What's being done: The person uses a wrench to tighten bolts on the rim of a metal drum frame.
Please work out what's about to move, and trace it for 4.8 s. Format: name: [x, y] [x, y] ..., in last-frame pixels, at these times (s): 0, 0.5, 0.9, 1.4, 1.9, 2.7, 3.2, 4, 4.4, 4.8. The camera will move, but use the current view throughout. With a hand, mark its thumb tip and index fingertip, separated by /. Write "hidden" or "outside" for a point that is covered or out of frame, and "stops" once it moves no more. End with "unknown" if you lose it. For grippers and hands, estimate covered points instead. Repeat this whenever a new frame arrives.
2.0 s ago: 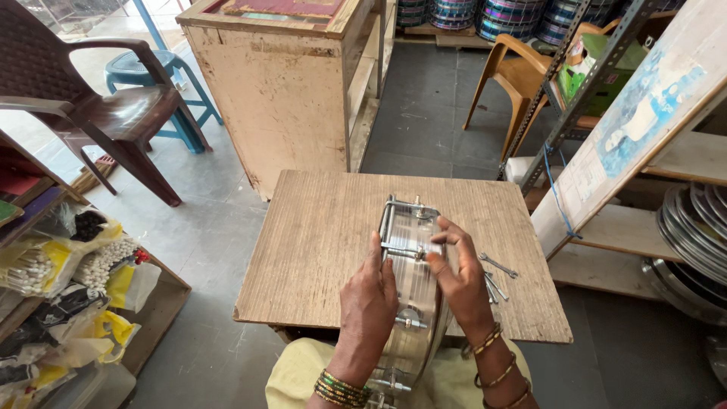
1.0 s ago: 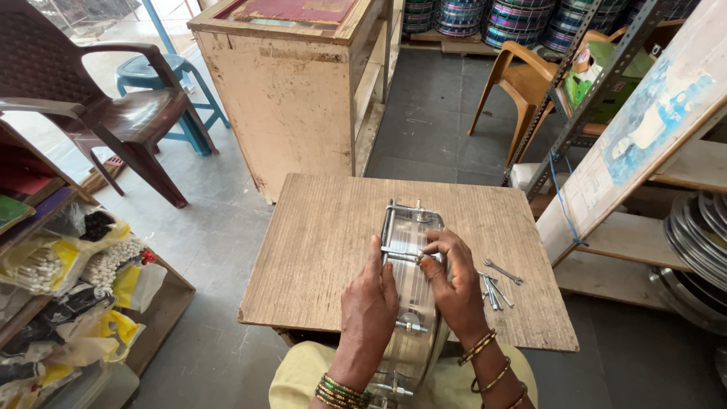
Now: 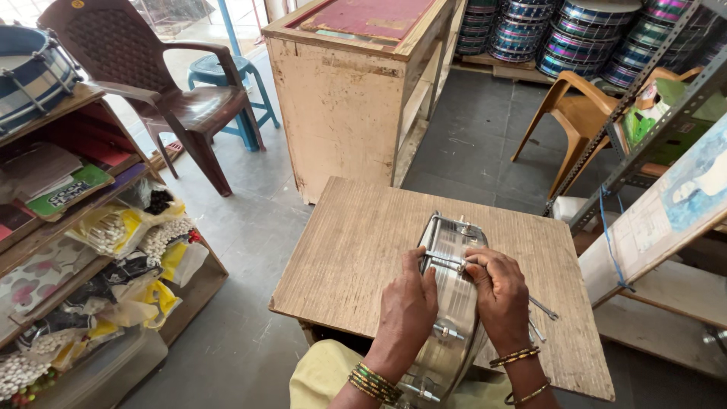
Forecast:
steel drum: [451, 304] [451, 306] [451, 305] [447, 306] [446, 305] [427, 310] [421, 310] [445, 311] [430, 307] [434, 287]
steel hook bolt: [445, 260] [446, 262] [446, 262] [440, 264] [439, 265] [397, 283] [397, 283] hidden hidden hidden
left hand: [431, 273]/[421, 250] [431, 271]/[421, 249] [429, 272]/[420, 250] [425, 272]/[416, 250] [424, 271]/[416, 249] [396, 279]/[385, 252] [383, 299]/[378, 281] [378, 331]/[381, 315] [389, 322]/[386, 302] [398, 296]/[396, 287]
right hand: [466, 265]/[468, 259] [467, 264]/[469, 259] [464, 267]/[467, 260] [461, 270]/[464, 261] [458, 272]/[466, 260] [486, 296]/[470, 298] [447, 335]/[429, 340] [494, 281]/[479, 277] [481, 270]/[469, 263] [551, 323]/[548, 320]

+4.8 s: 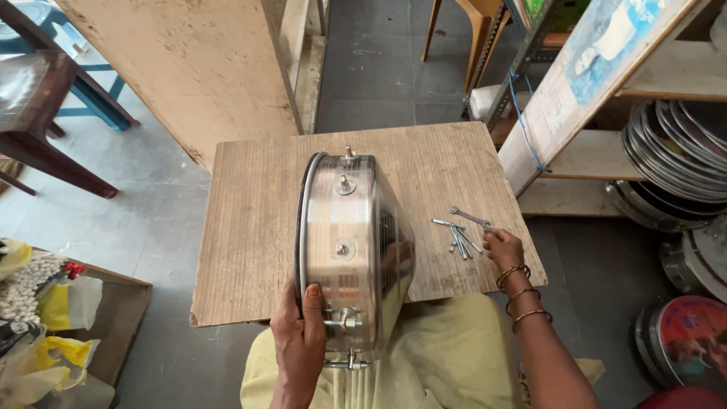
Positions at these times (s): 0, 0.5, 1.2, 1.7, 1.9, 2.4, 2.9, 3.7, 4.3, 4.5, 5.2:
steel drum: [352, 259] [360, 269] [357, 268] [351, 278] [348, 292] [345, 299] [346, 299] [345, 288] [357, 261] [355, 261] [360, 263]
steel hook bolt: [470, 242] [470, 251] [468, 236] [367, 241] [309, 271] [287, 264] [305, 264] [333, 264] [334, 262] [329, 265] [337, 261]
steel sleeve nut: hidden hidden hidden hidden hidden hidden hidden [413, 305] [462, 252] [454, 240] [451, 237]
left hand: [312, 286]/[311, 271] [314, 299]/[310, 283] [320, 294]/[308, 265] [316, 297]/[299, 265] [318, 297]/[302, 263] [319, 296]/[302, 265] [320, 297]/[304, 264] [327, 294]/[278, 259] [316, 276]/[291, 244] [310, 281]/[287, 249] [321, 274]/[294, 242]
right hand: [483, 232]/[480, 230] [482, 262]/[481, 261] [481, 238]/[483, 234] [375, 207]/[373, 192] [279, 251]/[275, 238] [276, 259]/[281, 247] [298, 258]/[300, 254] [359, 243]/[348, 221] [466, 252]/[464, 247] [453, 251]/[453, 247] [448, 244]/[451, 236]

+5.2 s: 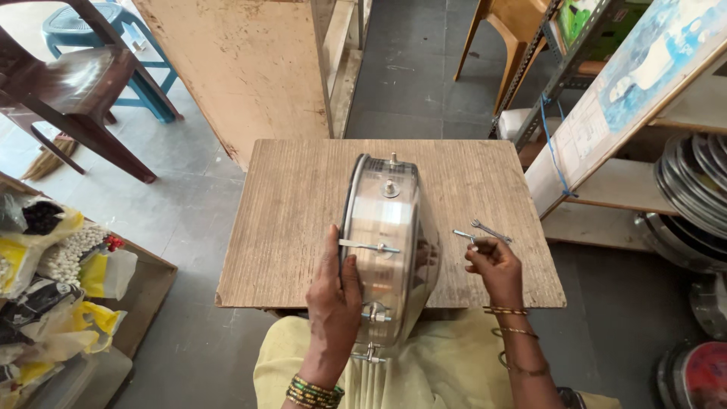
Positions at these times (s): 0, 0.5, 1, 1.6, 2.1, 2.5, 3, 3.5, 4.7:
steel drum: [389, 252] [403, 267] [403, 262] [407, 262] [404, 264] [401, 263] stops
steel hook bolt: [368, 247] [401, 253] [410, 254] [406, 254] [397, 250] [392, 251] [390, 249] [395, 251] [386, 250]
steel sleeve nut: [474, 244] [440, 258] [444, 260] [438, 262] [427, 255] [421, 257] stops
left hand: [351, 258]/[329, 225] [382, 265]/[362, 228] [389, 268]/[370, 229] [387, 266]/[366, 228] [381, 266]/[359, 229] [373, 264]/[352, 228] [373, 263]/[352, 228] [377, 262]/[356, 226] [370, 263]/[347, 227]
right hand: [470, 251]/[474, 244] [440, 263]/[442, 249] [441, 266]/[443, 252] [432, 268]/[443, 252] [430, 255]/[432, 245] [426, 255]/[428, 247] [425, 251]/[426, 243] [438, 226]/[458, 186] [424, 222]/[452, 188]

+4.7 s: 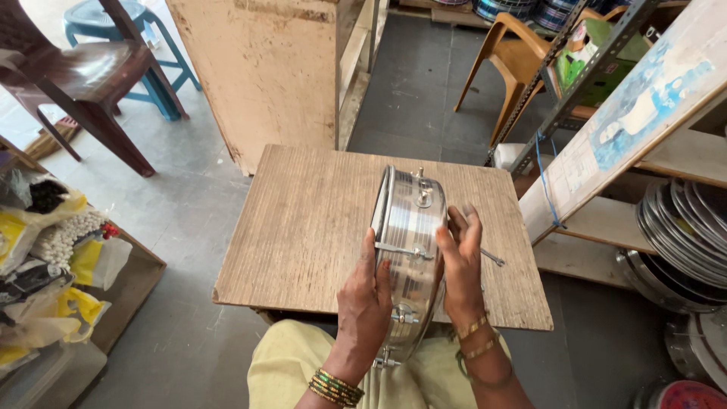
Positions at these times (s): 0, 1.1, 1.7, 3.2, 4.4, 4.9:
left hand: [385, 261]/[367, 226] [388, 266]/[366, 230] [390, 269]/[370, 232] [388, 265]/[368, 230] [385, 265]/[360, 232] [396, 204]/[356, 179]
right hand: [438, 227]/[463, 199] [425, 254]/[429, 249] [430, 253]/[434, 247] [426, 259]/[432, 250] [418, 250]/[422, 244] [426, 262]/[426, 253]

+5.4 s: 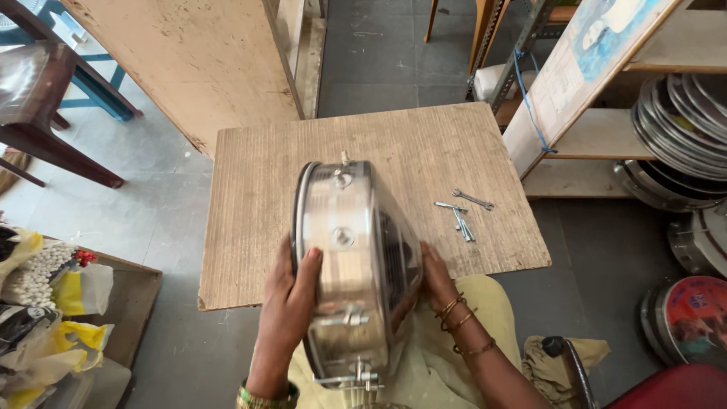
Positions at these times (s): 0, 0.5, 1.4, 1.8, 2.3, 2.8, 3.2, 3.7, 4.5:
steel drum: [354, 273] [356, 288] [368, 228] [372, 233] [365, 237] [358, 235] [355, 237] [357, 239] [368, 234]
steel hook bolt: [463, 225] [463, 225] [463, 225] [458, 232] [475, 220] [382, 235] [351, 232] [384, 215] [362, 236]
left hand: [315, 249]/[305, 229] [319, 327]/[297, 287] [330, 241]/[306, 204] [339, 237]/[313, 198] [330, 222]/[297, 187] [328, 217]/[295, 187] [331, 209]/[296, 179] [331, 209]/[293, 176] [380, 245]/[324, 191]
right hand: [422, 246]/[410, 248] [401, 270]/[385, 275] [470, 233]/[473, 230] [467, 242]/[473, 242] [466, 220]/[469, 221] [386, 228]/[385, 207] [352, 232]/[351, 210] [405, 203]/[402, 186] [387, 233]/[396, 214]

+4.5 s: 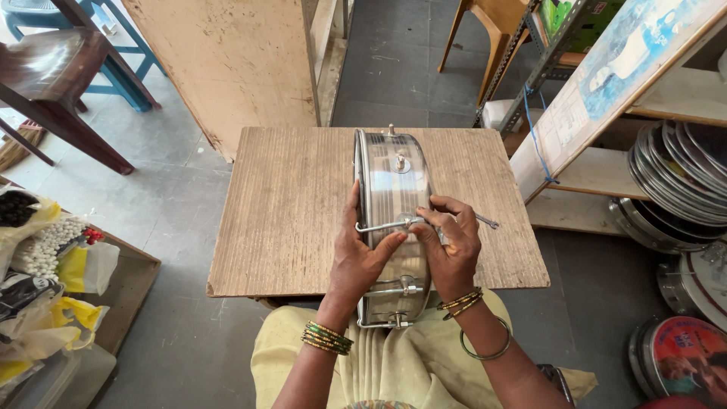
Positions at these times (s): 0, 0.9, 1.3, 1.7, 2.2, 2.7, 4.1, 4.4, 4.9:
steel drum: [393, 227] [396, 229] [407, 228] [406, 228] [408, 227] [411, 226] [402, 227] stops
steel hook bolt: [389, 226] [396, 222] [402, 223] [402, 221] [404, 220] [412, 224] [395, 221] stops
left hand: [404, 237]/[356, 184] [393, 234]/[365, 208] [389, 229]/[373, 203] [392, 229]/[370, 204] [392, 227]/[373, 206] [399, 234]/[382, 210] [381, 232]/[365, 207] stops
right hand: [411, 228]/[420, 212] [421, 230]/[432, 222] [427, 235]/[441, 222] [429, 232]/[436, 220] [433, 232]/[443, 219] [445, 201]/[455, 180] [430, 222]/[433, 206] [422, 220]/[422, 212] [421, 224]/[421, 217]

